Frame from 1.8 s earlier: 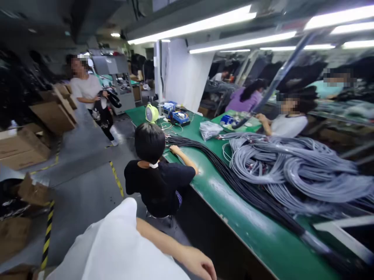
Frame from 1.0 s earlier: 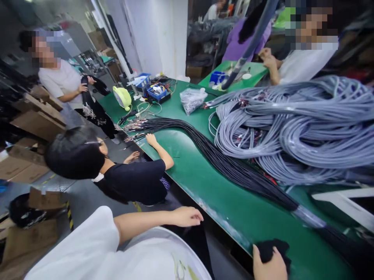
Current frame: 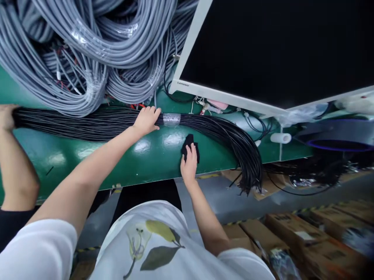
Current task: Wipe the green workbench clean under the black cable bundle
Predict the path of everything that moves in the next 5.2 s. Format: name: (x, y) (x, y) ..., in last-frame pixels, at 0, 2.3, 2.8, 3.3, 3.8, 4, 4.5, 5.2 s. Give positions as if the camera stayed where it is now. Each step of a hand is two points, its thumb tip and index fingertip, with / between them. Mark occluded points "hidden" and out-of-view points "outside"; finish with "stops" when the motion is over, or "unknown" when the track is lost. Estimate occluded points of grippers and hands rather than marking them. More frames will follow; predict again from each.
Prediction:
black wiping cloth: (190, 148) hidden (147, 119) (133, 118) (147, 133) (153, 139) (112, 157) (128, 177)
long black cable bundle: (117, 123) (113, 145) (113, 144) (115, 145) (108, 133) (117, 110) (100, 138) (100, 138)
orange-handled scissors: (138, 107) (138, 107) (126, 111) (86, 127) stops
left hand: (157, 128)/(160, 111) (167, 188)/(175, 190) (171, 186)/(177, 186) (174, 181)/(179, 180) (177, 158)/(183, 160) (174, 134)/(179, 132) (118, 200)/(119, 203) (98, 193)/(98, 192)

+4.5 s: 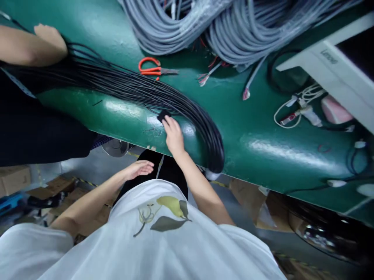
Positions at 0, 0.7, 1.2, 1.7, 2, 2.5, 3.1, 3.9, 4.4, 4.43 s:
black wiping cloth: (163, 116) (167, 144) hidden hidden hidden hidden (262, 163) (112, 120) (96, 123) (87, 120)
long black cable bundle: (146, 92) (146, 92) (163, 110) (181, 110) (242, 66) (241, 83) (161, 81) (87, 97) stops
left hand: (152, 160)/(152, 163) (132, 145)/(132, 143) (213, 145)/(208, 140) (240, 118)/(244, 125) (324, 220)/(313, 189) (278, 178)/(261, 160) (205, 156)/(202, 152) (130, 152)/(133, 143) stops
right hand: (173, 130)/(163, 122) (173, 148)/(166, 144) (186, 173)/(197, 168) (196, 175)/(200, 173) (294, 193)/(290, 188) (275, 164)/(284, 158) (270, 151)/(270, 141) (120, 113)/(109, 116) (98, 112)/(89, 118) (90, 110)/(80, 116)

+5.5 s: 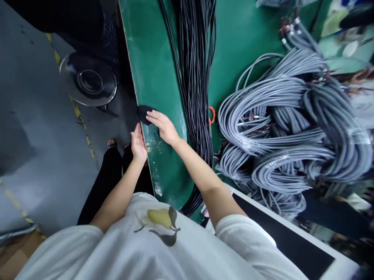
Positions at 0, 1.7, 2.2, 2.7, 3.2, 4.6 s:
black wiping cloth: (144, 114) (161, 164) (174, 179) (191, 186) (199, 168) (200, 152)
long black cable bundle: (196, 97) (196, 97) (196, 97) (185, 104) (204, 143) (210, 110)
left hand: (131, 131)/(140, 123) (144, 154)/(145, 159) (141, 161)/(141, 166) (194, 173)/(193, 172) (233, 216)/(222, 221) (232, 209)/(222, 218)
right hand: (155, 120)/(143, 116) (165, 174)/(162, 164) (181, 186)/(181, 174) (192, 187)/(182, 187) (199, 170)/(205, 165) (206, 160)/(212, 150)

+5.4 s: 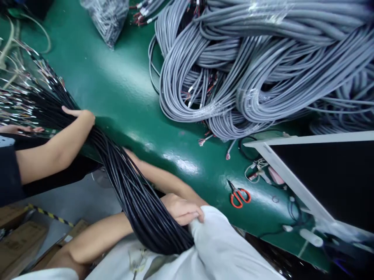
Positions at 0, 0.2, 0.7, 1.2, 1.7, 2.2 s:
black wiping cloth: hidden hidden hidden hidden (100, 58) (20, 130)
long black cable bundle: (131, 191) (115, 196) (40, 182) (32, 172) (37, 160) (19, 165)
left hand: (197, 216)/(203, 222) (192, 209)/(202, 207) (153, 186)/(170, 186) (141, 178)/(150, 167) (111, 157)/(120, 152) (108, 155)/(117, 151)

